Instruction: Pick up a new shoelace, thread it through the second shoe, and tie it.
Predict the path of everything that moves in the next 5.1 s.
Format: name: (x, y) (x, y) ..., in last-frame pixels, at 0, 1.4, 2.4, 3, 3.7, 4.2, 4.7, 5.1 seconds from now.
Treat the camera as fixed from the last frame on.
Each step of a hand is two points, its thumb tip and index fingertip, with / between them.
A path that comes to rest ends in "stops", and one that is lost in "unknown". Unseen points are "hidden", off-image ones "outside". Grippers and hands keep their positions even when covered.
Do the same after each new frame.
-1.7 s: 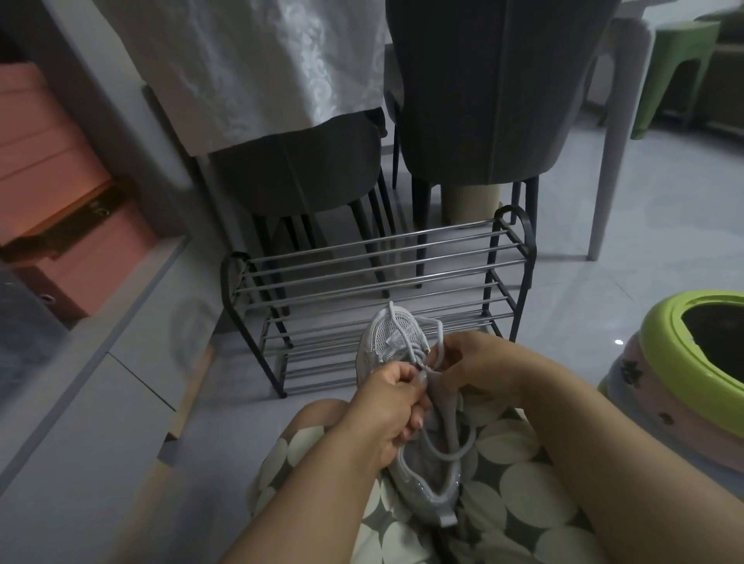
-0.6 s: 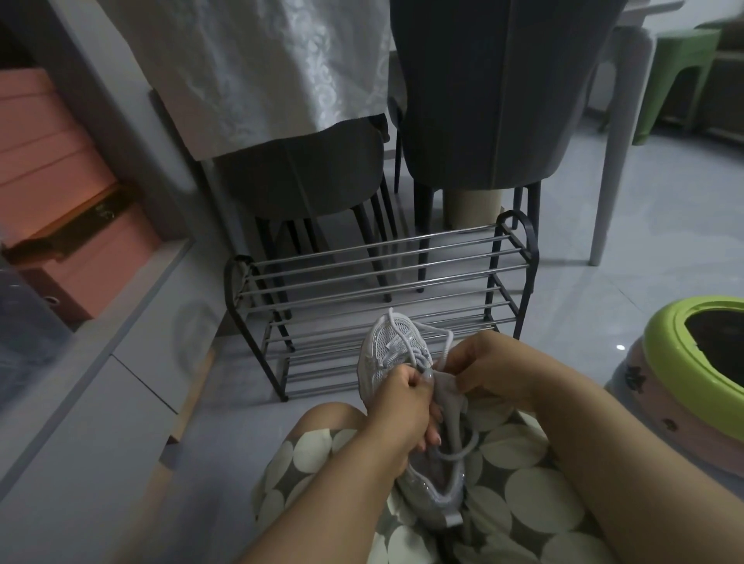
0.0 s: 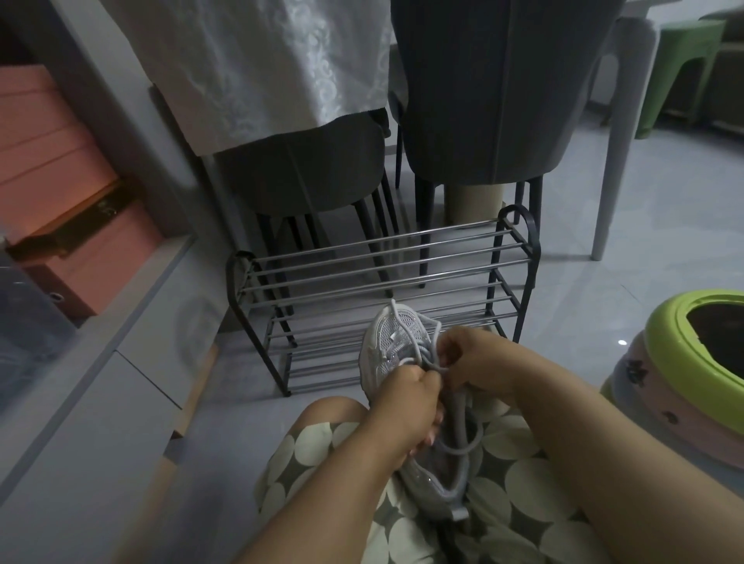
light gray sneaker: (428, 416) (422, 408) stops
light gray shoelace: (421, 361) (427, 368) (415, 368) (413, 364) (392, 353) (366, 340) (398, 353) (394, 366)
left hand: (429, 374)/(440, 394) (420, 368)/(421, 373) (394, 360)/(393, 376) (383, 331)/(389, 360) (299, 297)/(311, 325) (281, 274)/(311, 283) (390, 342)/(403, 343) (386, 375)/(382, 366)
right hand: (448, 384)/(437, 368) (455, 318)/(450, 329) (423, 329)/(443, 344) (429, 338)/(444, 351) (437, 356)/(444, 361) (374, 373)/(384, 381) (393, 364)/(398, 363) (419, 398)/(416, 385)

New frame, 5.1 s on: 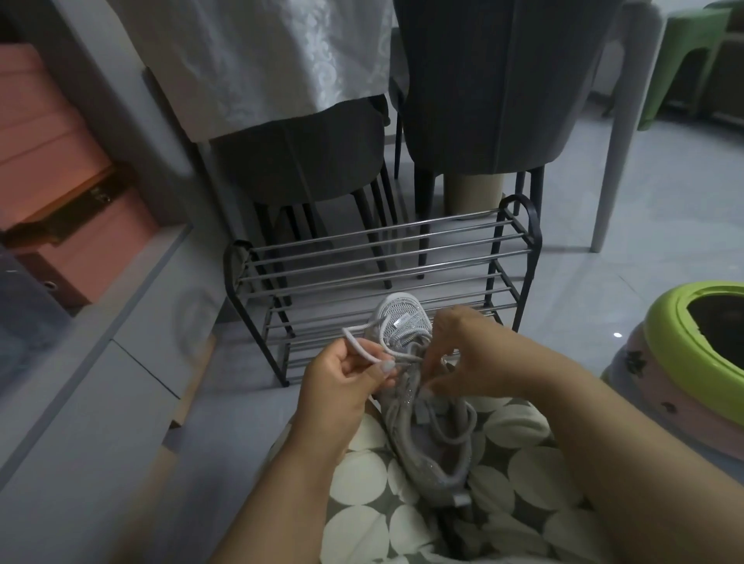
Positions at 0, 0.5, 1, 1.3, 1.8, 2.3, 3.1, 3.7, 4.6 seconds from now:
light gray shoelace: (395, 355) (393, 353) (392, 353) (392, 352) (391, 355) (392, 358) (391, 362) (410, 365) (413, 351)
left hand: (388, 364)/(383, 355) (386, 364)/(392, 359) (387, 365)/(395, 362) (387, 362)/(394, 361) (394, 367)/(399, 364) (401, 377)/(401, 369) (401, 387)/(395, 368) (397, 383)/(372, 342) (398, 379)/(373, 337)
right hand: (420, 387)/(417, 374) (417, 390)/(399, 369) (412, 383)/(398, 369) (411, 387)/(397, 368) (409, 388)/(396, 372) (408, 390)/(397, 381) (398, 382)/(402, 380) (484, 276)/(508, 291) (444, 315)/(440, 333)

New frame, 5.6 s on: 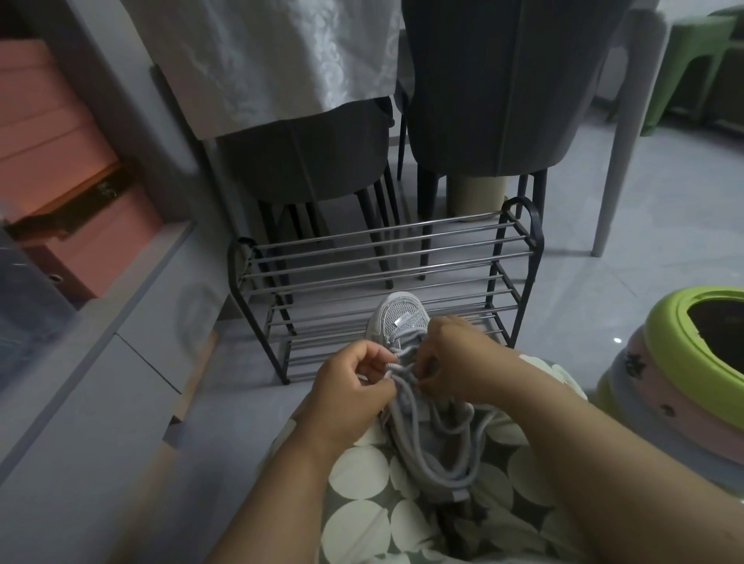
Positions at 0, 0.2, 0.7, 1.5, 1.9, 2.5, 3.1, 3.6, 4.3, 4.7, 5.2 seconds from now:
light gray shoelace: (407, 374) (409, 366) (428, 332) (431, 343) (429, 340) (426, 348) (425, 348) (424, 350) (419, 352) (414, 371) (427, 358)
left hand: (392, 381)/(400, 364) (391, 382)/(395, 356) (395, 364)/(402, 347) (440, 303)/(447, 301) (442, 339)/(433, 371) (432, 365)/(431, 366) (434, 363)/(438, 368) (439, 372)/(448, 370) (388, 351)/(396, 354) (344, 345)/(354, 357) (418, 340)/(422, 365)
right hand: (413, 378)/(410, 373) (421, 354)/(427, 365) (489, 241)/(486, 264) (423, 343)/(436, 345) (439, 326)/(444, 331) (438, 351)/(448, 346) (432, 355)/(451, 352) (425, 365)/(435, 360) (442, 382)/(433, 357) (442, 318)/(459, 330) (444, 311)/(456, 334)

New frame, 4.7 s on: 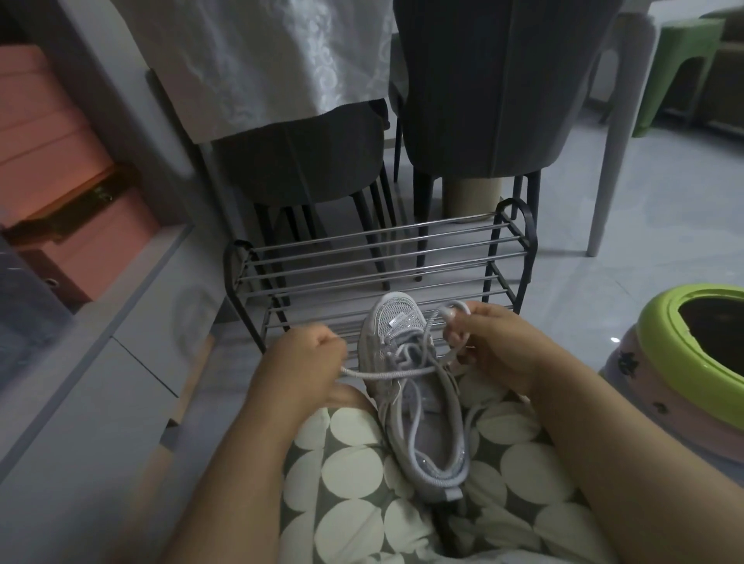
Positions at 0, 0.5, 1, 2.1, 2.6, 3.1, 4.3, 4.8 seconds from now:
light gray shoelace: (407, 371) (419, 357) (415, 367) (407, 370) (414, 370) (409, 370) (413, 377) (414, 378)
left hand: (338, 345)/(347, 358) (411, 340)/(414, 364) (396, 354)/(400, 357) (376, 361)/(370, 384) (408, 351)/(402, 358) (389, 338)/(384, 362) (395, 343)/(403, 340) (410, 365)/(407, 372)
right hand: (434, 318)/(451, 329) (437, 311)/(448, 333) (423, 322)/(435, 346) (429, 348)/(435, 355) (408, 332)/(422, 335) (412, 335)/(418, 351) (420, 343)/(428, 334) (423, 361)/(428, 363)

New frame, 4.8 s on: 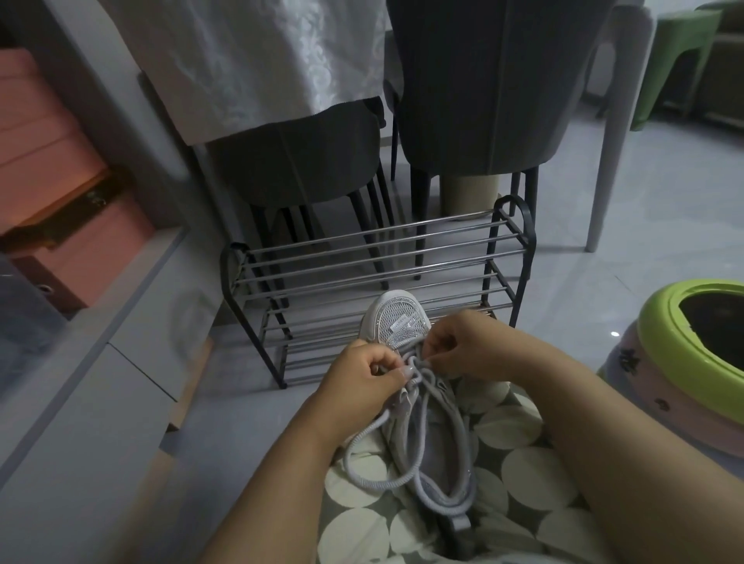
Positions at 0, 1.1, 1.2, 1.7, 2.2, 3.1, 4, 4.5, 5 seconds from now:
left hand: (409, 368)/(407, 375) (402, 347)/(388, 373) (386, 341)/(383, 366) (387, 346)/(375, 369) (417, 381)/(404, 381) (393, 361)/(388, 377) (397, 388)/(380, 390) (398, 390)/(394, 384) (420, 367)/(404, 374)
right hand: (422, 363)/(427, 365) (413, 354)/(425, 359) (426, 343)/(436, 350) (435, 333)/(449, 346) (418, 381)/(426, 370) (415, 377)/(433, 372) (440, 355)/(455, 357) (422, 368)/(438, 367) (435, 376)/(440, 373)

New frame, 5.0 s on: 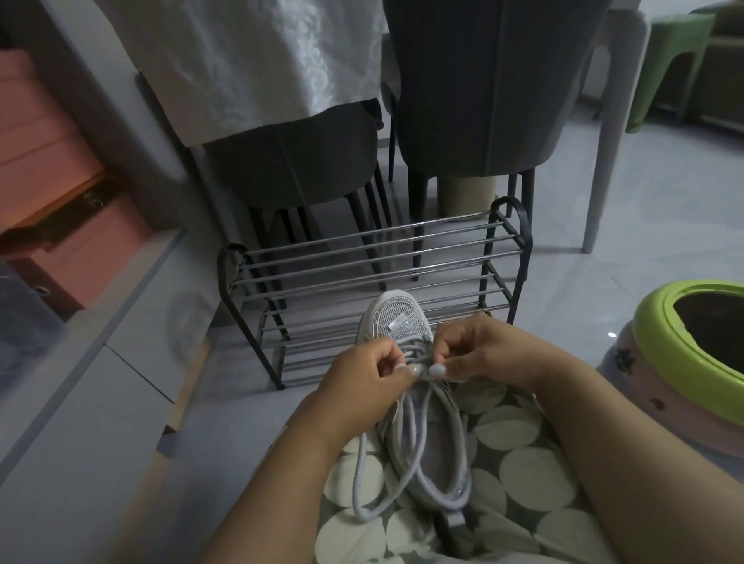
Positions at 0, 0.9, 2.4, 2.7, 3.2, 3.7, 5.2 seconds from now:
light gray shoelace: (415, 379) (408, 376) (412, 374) (409, 375) (399, 387) (397, 388) (436, 403)
left hand: (417, 366)/(401, 374) (384, 334)/(389, 358) (422, 391)/(397, 386) (399, 388)/(390, 382) (397, 389)/(392, 379) (396, 392)/(386, 359) (445, 386)/(441, 388)
right hand: (431, 376)/(436, 373) (434, 367)/(441, 366) (429, 350)/(438, 353) (417, 364)/(423, 357) (413, 399)/(412, 396) (397, 398)/(413, 396) (447, 402)/(422, 326)

